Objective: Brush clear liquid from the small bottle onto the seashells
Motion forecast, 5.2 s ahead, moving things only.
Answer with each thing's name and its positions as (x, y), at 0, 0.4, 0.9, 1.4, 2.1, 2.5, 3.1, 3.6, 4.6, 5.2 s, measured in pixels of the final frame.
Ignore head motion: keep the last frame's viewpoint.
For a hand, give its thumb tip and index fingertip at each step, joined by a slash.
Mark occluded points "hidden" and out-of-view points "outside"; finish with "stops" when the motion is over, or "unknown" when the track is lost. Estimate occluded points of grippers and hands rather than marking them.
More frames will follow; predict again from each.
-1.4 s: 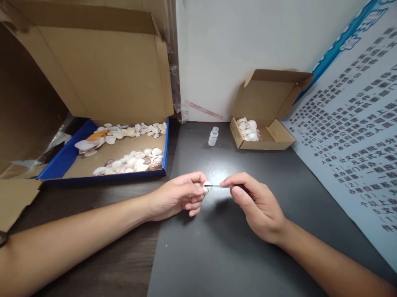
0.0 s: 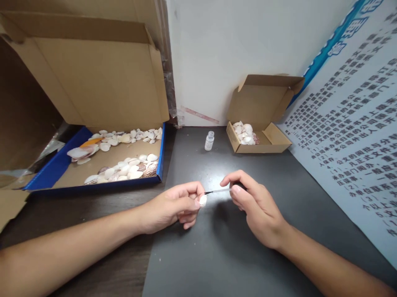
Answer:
small white seashell: (203, 200) (203, 201) (204, 196) (201, 195) (197, 196) (197, 195) (200, 195) (200, 192) stops
brush with black cap: (223, 190) (224, 191) (226, 191) (223, 200) (222, 203) (223, 194) (226, 200) (217, 197) stops
left hand: (205, 205)/(198, 204) (206, 206)/(198, 205) (206, 202)/(200, 202) (202, 199)/(198, 199) (200, 205)/(194, 198) (201, 204)/(194, 199) (204, 202)/(197, 198) (203, 200)/(197, 195) stops
right hand: (231, 187)/(221, 191) (230, 191)/(223, 194) (232, 185)/(224, 191) (226, 190)/(223, 199) (225, 197)/(218, 198) (230, 195)/(224, 193) (230, 197)/(228, 204) (225, 195)/(221, 201) stops

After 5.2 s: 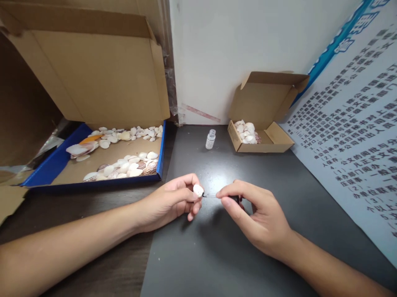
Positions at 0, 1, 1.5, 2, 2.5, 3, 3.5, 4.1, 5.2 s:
small white seashell: (198, 190) (198, 191) (199, 190) (200, 191) (201, 193) (200, 193) (201, 193) (202, 195) (203, 197)
brush with black cap: (221, 197) (221, 192) (221, 197) (226, 186) (223, 192) (224, 197) (226, 193) stops
left hand: (204, 197)/(197, 194) (202, 198)/(197, 194) (202, 199)/(198, 194) (204, 196)/(200, 196) (205, 196)/(199, 197) (203, 195)/(198, 197) (204, 196)/(198, 197) (208, 201)/(200, 199) (208, 201)/(200, 201)
right hand: (224, 196)/(219, 202) (224, 197)/(221, 200) (224, 199)/(220, 193) (228, 191)/(229, 184) (228, 193)/(228, 190) (228, 195)/(227, 195) stops

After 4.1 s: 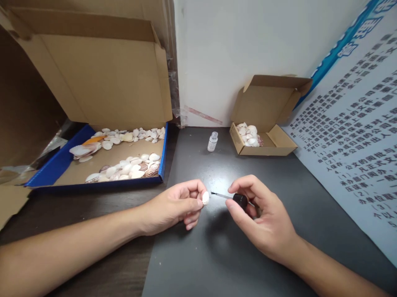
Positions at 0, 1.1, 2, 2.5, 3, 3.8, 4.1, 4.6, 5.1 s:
brush with black cap: (230, 198) (229, 198) (230, 197) (231, 200) (231, 199) (227, 204) stops
right hand: (230, 202)/(231, 197) (231, 200)/(231, 198) (230, 201)/(232, 198) (230, 204)/(231, 200) (229, 203)/(229, 199) (229, 205)/(228, 203) (232, 205)/(228, 204) (229, 208)/(227, 204) (227, 211)/(225, 204)

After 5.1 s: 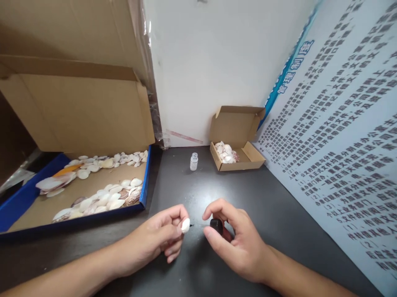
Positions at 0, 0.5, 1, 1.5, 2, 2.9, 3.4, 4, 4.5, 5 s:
brush with black cap: (208, 225) (207, 222) (208, 221) (206, 226) (209, 221) (209, 219) (209, 227) (209, 220) (210, 217) (211, 217)
right hand: (206, 232)/(204, 225) (207, 225)/(205, 224) (207, 227)/(206, 224) (210, 224)/(204, 225) (206, 227)/(206, 224) (209, 225)/(209, 224) (206, 232)/(206, 228) (207, 223)/(208, 223) (209, 224)/(209, 223) (208, 221)/(210, 223)

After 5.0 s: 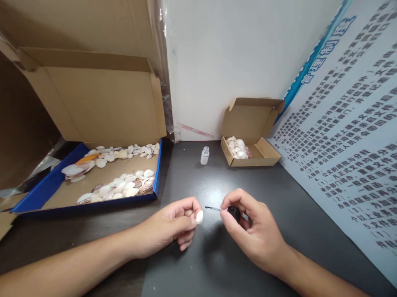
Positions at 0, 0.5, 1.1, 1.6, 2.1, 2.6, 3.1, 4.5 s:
small white seashell: (199, 217) (186, 217) hidden hidden hidden hidden hidden hidden
small round white seashell: hidden hidden hidden hidden hidden (153, 154) (195, 192) hidden
brush with black cap: (224, 210) (222, 212) (221, 210) (219, 211) (219, 214) (220, 210) (227, 187) (237, 162)
left hand: (204, 224)/(196, 221) (180, 218)/(178, 222) (123, 183)/(124, 188) (136, 157)/(143, 158) (144, 161)/(151, 159) (156, 159)/(150, 160) (198, 190)/(193, 200) (212, 162)/(208, 160)
right hand: (221, 214)/(223, 216) (227, 208)/(226, 211) (224, 206)/(224, 209) (223, 207)/(221, 211) (221, 213)/(219, 215) (229, 207)/(222, 212) (233, 184)/(225, 190) (242, 157)/(242, 160)

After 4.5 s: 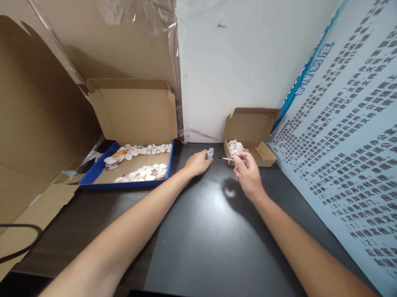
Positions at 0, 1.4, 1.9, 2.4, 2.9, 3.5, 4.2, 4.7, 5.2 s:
brush with black cap: (231, 159) (218, 179) (217, 181) (216, 181) (211, 179) (214, 177) (216, 176) (221, 172) (217, 175)
small clear bottle: (210, 154) (201, 184) (202, 182) stops
left hand: (213, 160)/(210, 158) (206, 188)/(206, 189) (203, 186)/(203, 187) (201, 184)/(202, 182) (200, 184)/(201, 184) (204, 186)/(207, 184) (202, 187)/(207, 184) (201, 186)/(205, 185) (199, 184)/(203, 182)
right hand: (235, 155)/(236, 158) (214, 182)/(219, 176) (213, 182)/(217, 177) (214, 182)/(216, 177) (215, 172)/(218, 175) (216, 173)/(217, 172) (218, 171)/(216, 167) (225, 165)/(223, 164) (218, 172)/(218, 171)

